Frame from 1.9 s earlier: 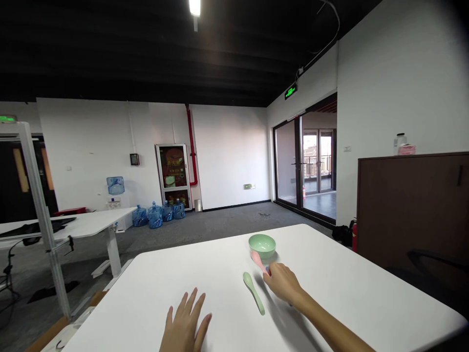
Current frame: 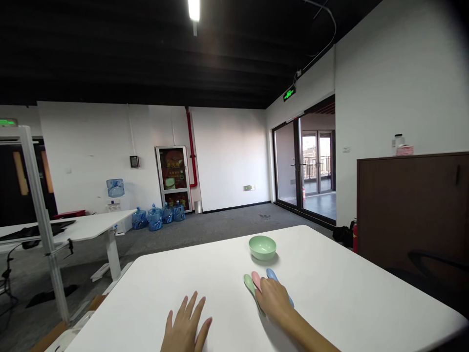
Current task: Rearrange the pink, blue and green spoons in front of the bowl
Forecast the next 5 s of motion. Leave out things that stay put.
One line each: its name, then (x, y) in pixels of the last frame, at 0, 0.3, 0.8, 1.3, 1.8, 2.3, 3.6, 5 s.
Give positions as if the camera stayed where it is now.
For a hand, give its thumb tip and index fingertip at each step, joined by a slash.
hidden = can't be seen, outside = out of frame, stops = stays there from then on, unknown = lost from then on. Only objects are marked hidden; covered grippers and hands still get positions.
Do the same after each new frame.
green spoon: (254, 293) (254, 294) (251, 292) (281, 269) (299, 276) stops
right hand: (262, 289)/(259, 288) (259, 296)/(254, 289) (260, 297)/(254, 286) (289, 272)/(289, 280) (309, 277)/(303, 281) (309, 280)/(305, 285) (270, 280)/(271, 261) (272, 283)/(273, 267)

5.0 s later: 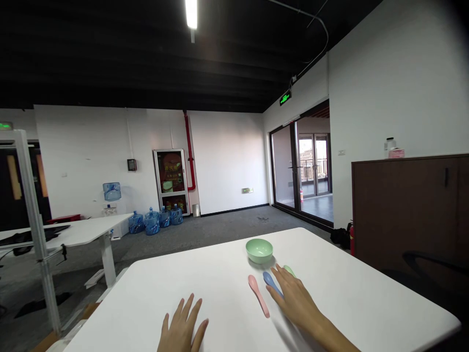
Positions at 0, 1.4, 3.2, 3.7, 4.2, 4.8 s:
pink spoon: (259, 295) (259, 293) hidden (283, 287) stops
blue spoon: (276, 289) (276, 289) (276, 289) (276, 289) (274, 290) (254, 297)
right hand: (269, 286)/(270, 270) (265, 292)/(263, 298) unknown

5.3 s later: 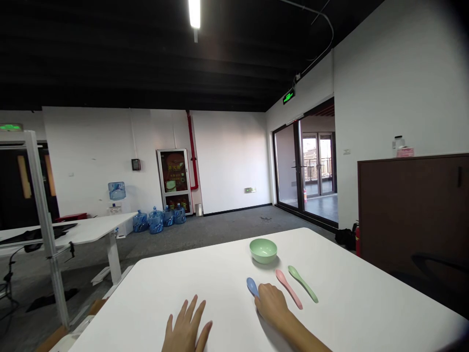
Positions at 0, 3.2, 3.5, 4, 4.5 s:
right hand: (263, 297)/(262, 302) (278, 301)/(277, 277) unknown

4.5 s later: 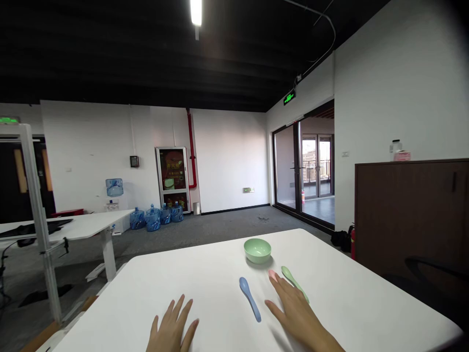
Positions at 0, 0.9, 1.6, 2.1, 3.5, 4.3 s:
pink spoon: (280, 287) (280, 288) (295, 275) (303, 280) stops
green spoon: (295, 284) (295, 284) (295, 284) (295, 284) (288, 285) (275, 289)
right hand: (268, 301)/(269, 278) (280, 280)/(284, 293) (300, 276)/(300, 285) (307, 278)/(306, 286) (291, 282)/(291, 286) (281, 288)/(280, 293)

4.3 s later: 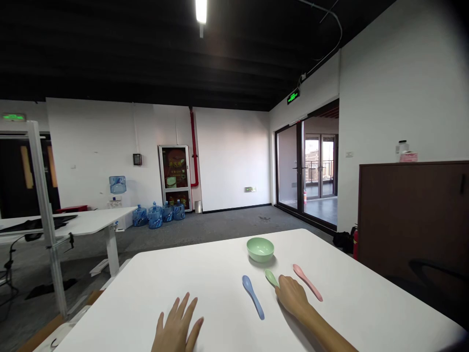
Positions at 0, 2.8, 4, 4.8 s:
pink spoon: (307, 282) (298, 278) (261, 293) (262, 294)
right hand: (284, 287)/(283, 293) (304, 278)/(303, 286) (262, 289)/(264, 303) (260, 296)/(255, 289)

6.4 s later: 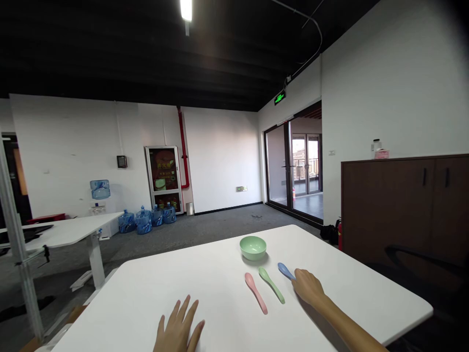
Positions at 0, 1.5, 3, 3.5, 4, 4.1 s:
right hand: (300, 279)/(298, 284) (259, 297)/(259, 275) (261, 303)/(259, 279) stops

